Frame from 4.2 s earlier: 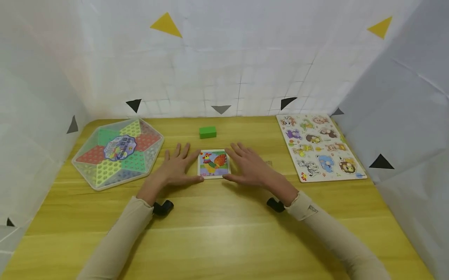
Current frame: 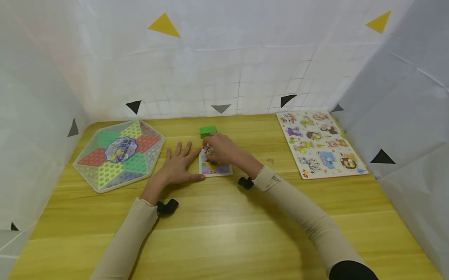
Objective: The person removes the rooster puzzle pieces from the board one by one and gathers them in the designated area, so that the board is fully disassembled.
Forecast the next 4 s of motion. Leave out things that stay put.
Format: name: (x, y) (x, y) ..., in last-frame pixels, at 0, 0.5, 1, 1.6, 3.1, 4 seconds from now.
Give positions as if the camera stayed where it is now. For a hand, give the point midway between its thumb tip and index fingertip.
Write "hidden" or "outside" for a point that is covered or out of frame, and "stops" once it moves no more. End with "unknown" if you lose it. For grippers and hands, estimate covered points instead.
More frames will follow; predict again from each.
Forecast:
rooster head puzzle piece: (208, 149) (223, 146) (234, 146) (238, 151) hidden hidden
right hand: (210, 153) (224, 150) (236, 150) (242, 154) (224, 151) (212, 156)

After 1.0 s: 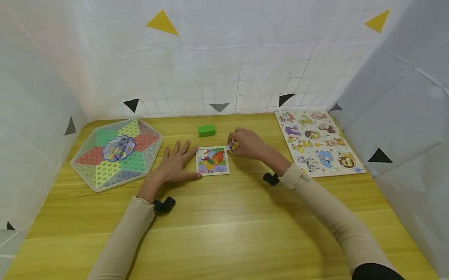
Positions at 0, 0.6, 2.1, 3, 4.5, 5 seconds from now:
right hand: (235, 149) (240, 153) (223, 150) (211, 155) stops

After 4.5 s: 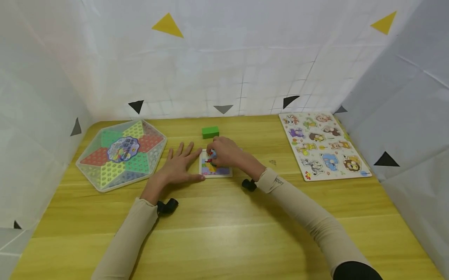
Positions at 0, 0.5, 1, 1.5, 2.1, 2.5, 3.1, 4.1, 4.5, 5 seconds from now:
blue and red puzzle piece: (213, 154) (213, 153) (218, 148) (229, 145) (242, 146) (251, 149) stops
right hand: (214, 158) (214, 158) (220, 152) (230, 149) (243, 149) (252, 151) (254, 154) (253, 154) (249, 150) (238, 151)

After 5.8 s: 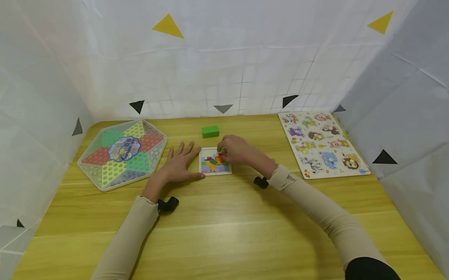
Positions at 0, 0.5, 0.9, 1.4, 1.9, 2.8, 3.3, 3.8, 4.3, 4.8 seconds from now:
green and red puzzle piece: (222, 151) (222, 152) (221, 151) (220, 151) (222, 151) (222, 148) (229, 146) (238, 144) (248, 142) (260, 142)
right hand: (224, 155) (224, 157) (224, 157) (223, 157) (222, 153) (223, 153) (232, 149) (240, 148) (250, 146) (261, 146)

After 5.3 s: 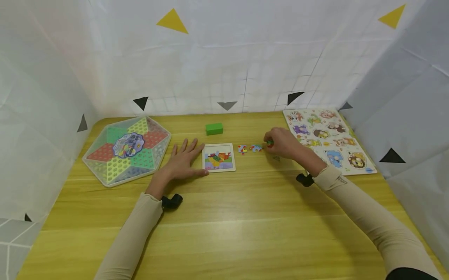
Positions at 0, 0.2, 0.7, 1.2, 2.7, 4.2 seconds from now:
right hand: (270, 146) (270, 148) (269, 150) (268, 147) (226, 151) (213, 156)

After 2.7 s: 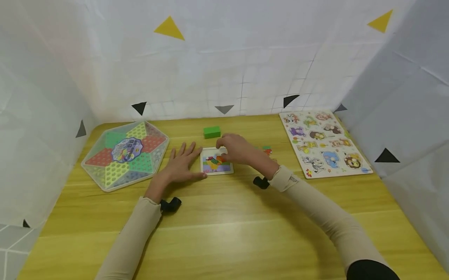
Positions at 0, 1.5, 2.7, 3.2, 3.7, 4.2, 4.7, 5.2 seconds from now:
rooster breast puzzle piece: (208, 161) (207, 160) (207, 159) (208, 160) (208, 158) (212, 158) (223, 158) (235, 159)
right hand: (224, 153) (211, 159) (210, 161) (206, 162) (209, 159) (213, 161) (224, 162) (236, 162)

